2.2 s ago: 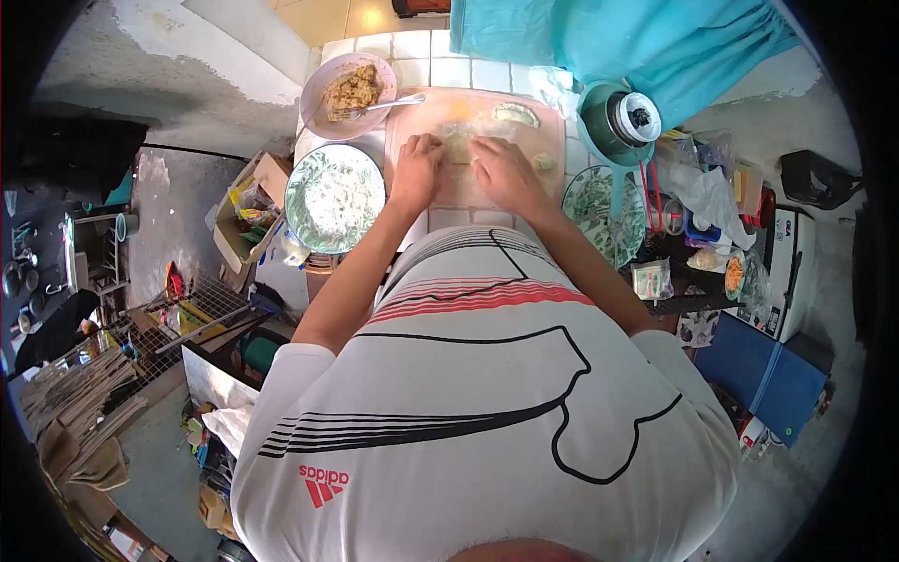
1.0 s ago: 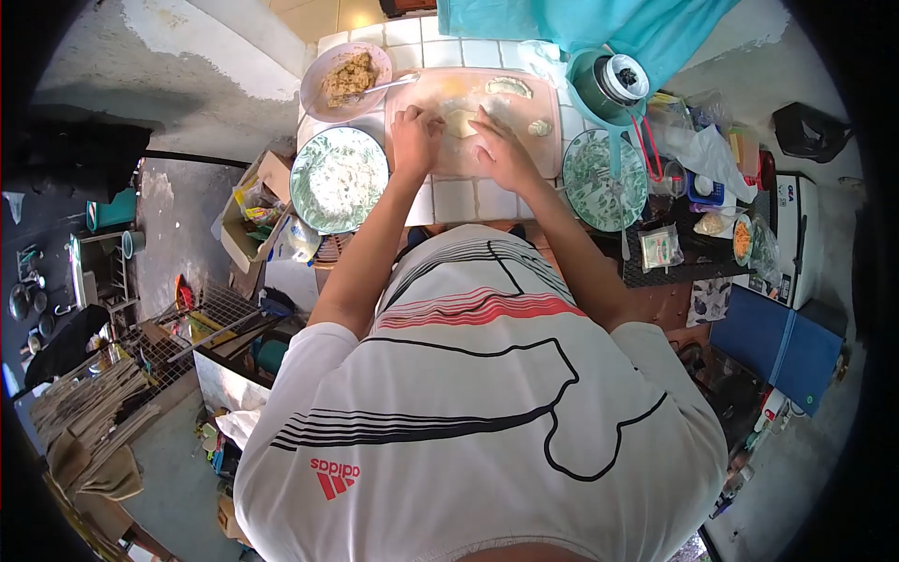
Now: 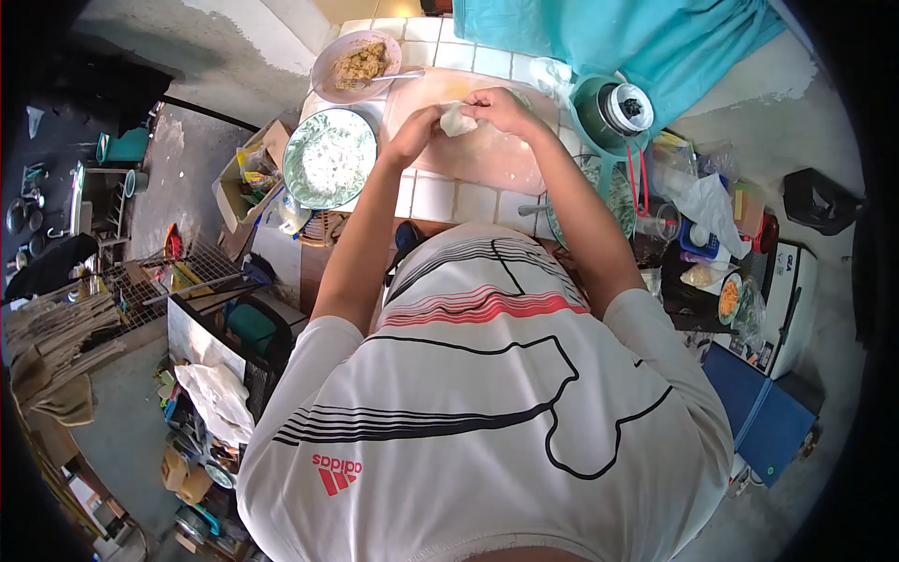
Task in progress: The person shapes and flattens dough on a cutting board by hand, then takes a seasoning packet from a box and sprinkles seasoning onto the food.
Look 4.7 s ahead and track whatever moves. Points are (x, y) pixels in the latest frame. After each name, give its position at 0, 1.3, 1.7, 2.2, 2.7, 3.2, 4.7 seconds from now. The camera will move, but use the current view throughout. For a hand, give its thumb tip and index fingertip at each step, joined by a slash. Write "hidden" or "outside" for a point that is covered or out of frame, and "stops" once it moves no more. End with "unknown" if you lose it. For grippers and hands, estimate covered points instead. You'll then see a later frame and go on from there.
left hand: (445, 106)/(455, 103) (456, 117)/(457, 116) (453, 120)/(451, 117) (453, 115)/(446, 104) (446, 141)/(460, 117) (313, 163)/(312, 162) (459, 150)/(455, 112)
right hand: (461, 116)/(462, 114) (467, 121)/(472, 122) (474, 122)/(479, 120) (473, 125)/(481, 120) (484, 152)/(476, 141) (368, 166)/(364, 158) (461, 151)/(461, 123)

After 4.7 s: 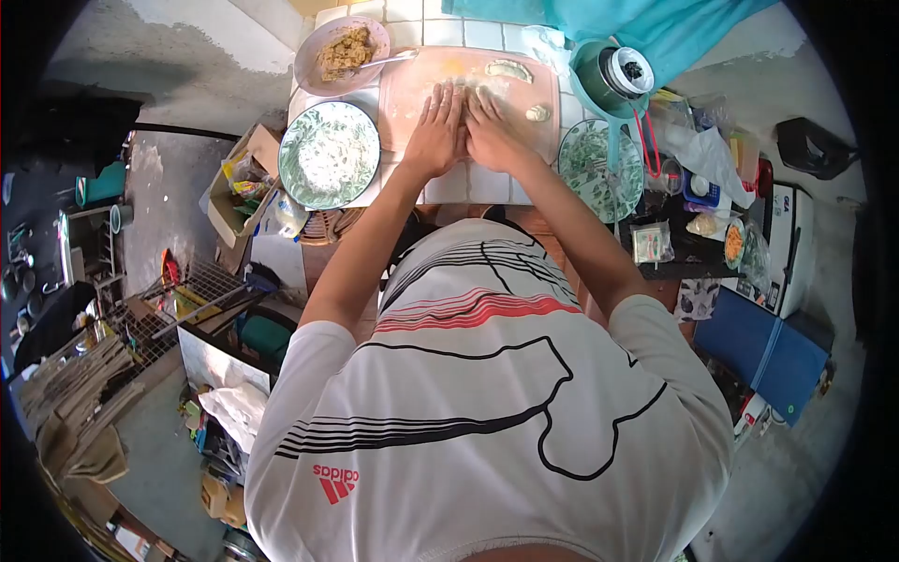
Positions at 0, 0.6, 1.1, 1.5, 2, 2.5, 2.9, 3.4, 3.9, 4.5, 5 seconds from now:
left hand: (466, 129)/(456, 91) (466, 130)/(464, 88) (469, 129)/(464, 86) (478, 128)/(466, 81) (462, 123)/(447, 77) (457, 143)/(453, 96) (453, 147)/(447, 105) (459, 143)/(460, 105) (457, 153)/(461, 107) (458, 142)/(455, 102) (464, 137)/(459, 95)
right hand: (467, 129)/(463, 100) (465, 134)/(470, 98) (463, 127)/(470, 95) (481, 116)/(489, 86) (482, 127)/(483, 89) (477, 138)/(468, 107) (474, 145)/(470, 110) (491, 119)/(490, 93) (475, 143)/(476, 108) (472, 141)/(472, 105) (480, 141)/(478, 97)

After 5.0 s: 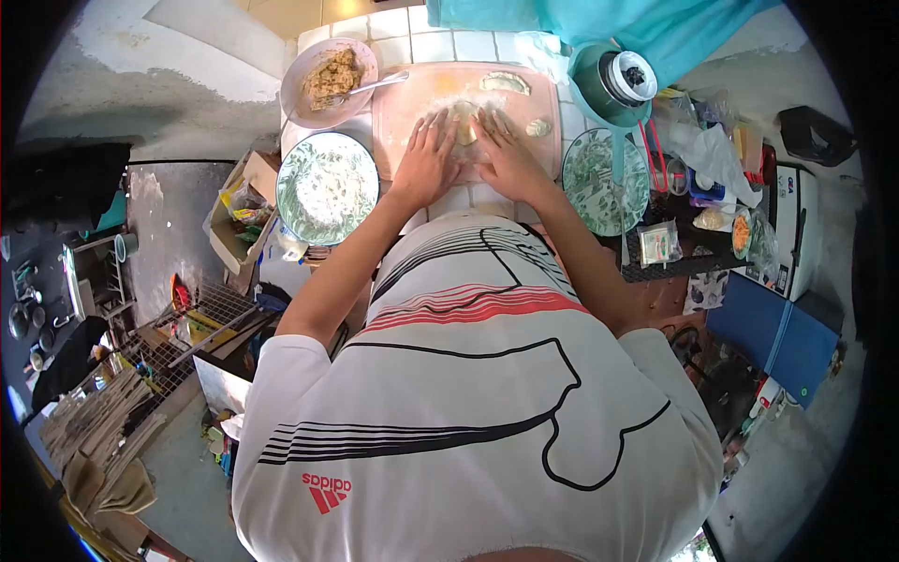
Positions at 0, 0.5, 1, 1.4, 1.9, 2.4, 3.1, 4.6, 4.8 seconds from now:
left hand: (464, 160)/(455, 117) (471, 160)/(464, 114) (474, 143)/(468, 102) (474, 147)/(470, 109) (443, 148)/(440, 108) (459, 157)/(463, 119) (459, 151)/(457, 111) stops
right hand: (481, 163)/(475, 118) (480, 144)/(475, 101) (478, 145)/(478, 99) (479, 150)/(480, 106) (474, 163)/(466, 117) (470, 182)/(463, 140) (476, 163)/(476, 121) (478, 131)/(470, 92) (474, 129)/(462, 93)

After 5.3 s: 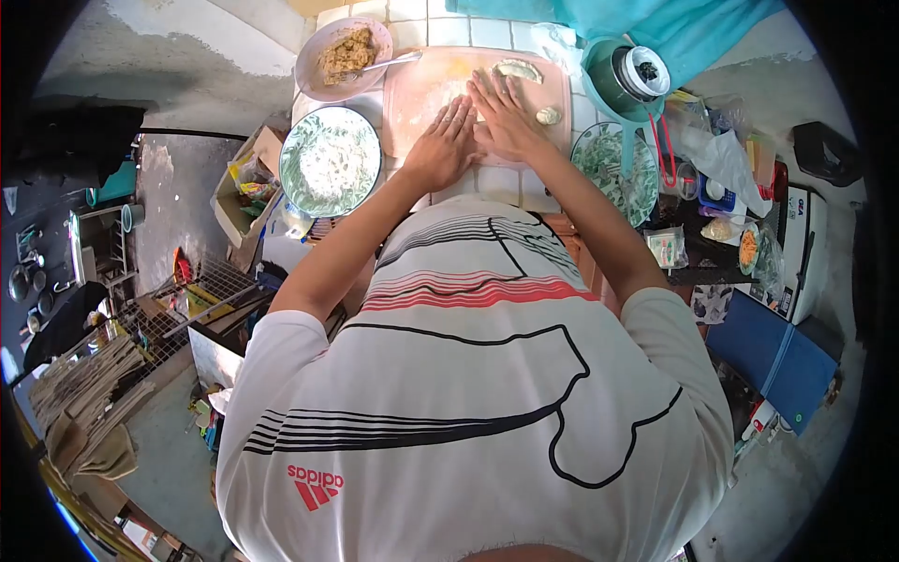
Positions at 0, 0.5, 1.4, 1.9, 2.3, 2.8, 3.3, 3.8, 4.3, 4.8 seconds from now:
left hand: (474, 152)/(473, 108) (464, 133)/(458, 93) (461, 137)/(468, 95) (477, 134)/(470, 90) (472, 143)/(467, 95) (464, 153)/(458, 103) (445, 149)/(445, 105) (451, 156)/(455, 111) (438, 108)/(433, 86) (450, 92)/(448, 82)
right hand: (478, 125)/(472, 83) (485, 122)/(473, 86) (500, 88)/(492, 73) (479, 84)/(500, 82) (467, 85)/(494, 85) (454, 87)/(477, 73) (451, 94)/(466, 72) (456, 87)/(464, 76) (457, 80)/(465, 76) (485, 133)/(488, 127)

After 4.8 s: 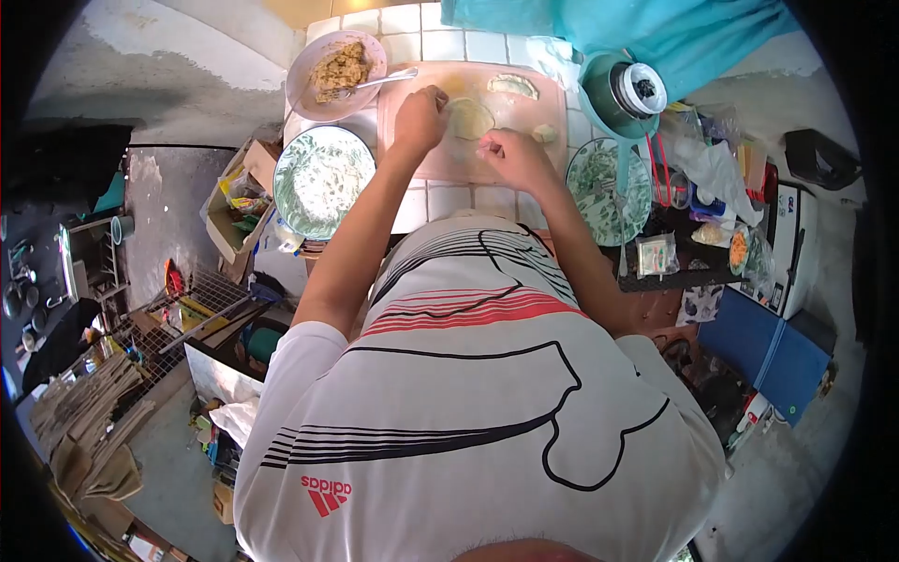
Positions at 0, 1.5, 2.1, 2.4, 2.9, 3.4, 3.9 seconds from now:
left hand: (446, 110)/(443, 99) (437, 166)/(449, 134) (453, 170)/(465, 133) (470, 166)/(471, 128) (466, 155)/(469, 118) (479, 156)/(478, 113) (476, 146)/(467, 103)
right hand: (482, 154)/(485, 147) (459, 183)/(456, 145) (474, 175)/(480, 132) (475, 181)/(480, 138) (485, 165)/(486, 122) (498, 162)/(491, 118) (492, 152)/(484, 113)

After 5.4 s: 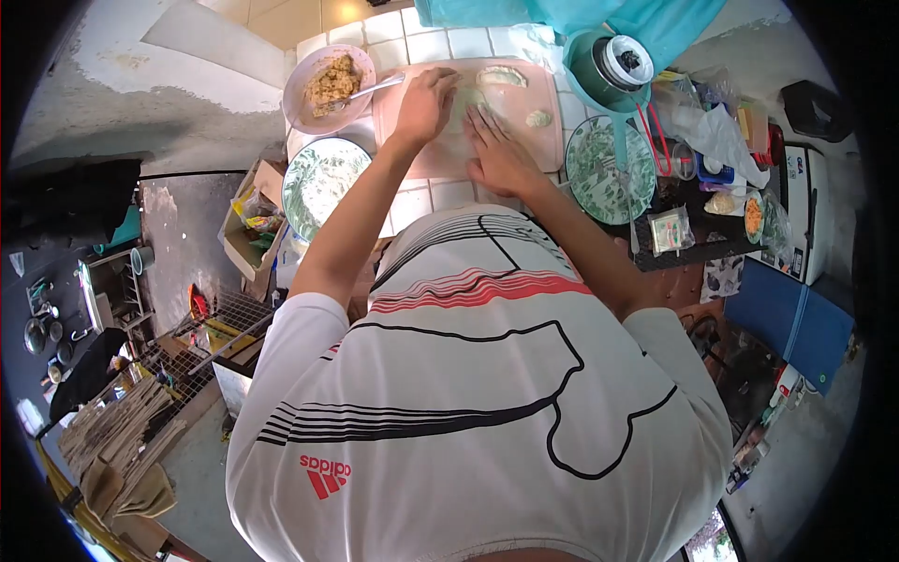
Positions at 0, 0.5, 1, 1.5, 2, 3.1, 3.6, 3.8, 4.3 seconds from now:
left hand: (452, 101)/(457, 85) (460, 131)/(466, 100) (468, 145)/(475, 111) (472, 144)/(468, 103) (455, 112)/(463, 91) (459, 102)/(456, 90) (456, 97)/(456, 87) (442, 126)/(457, 105) (332, 176)/(319, 150)
right hand: (472, 161)/(471, 119) (474, 166)/(474, 125) (495, 146)/(495, 111) (471, 112)/(491, 127) (477, 116)/(497, 126) (475, 107)/(486, 112) (484, 102)/(487, 102) (479, 134)/(475, 114) (482, 147)/(474, 108)

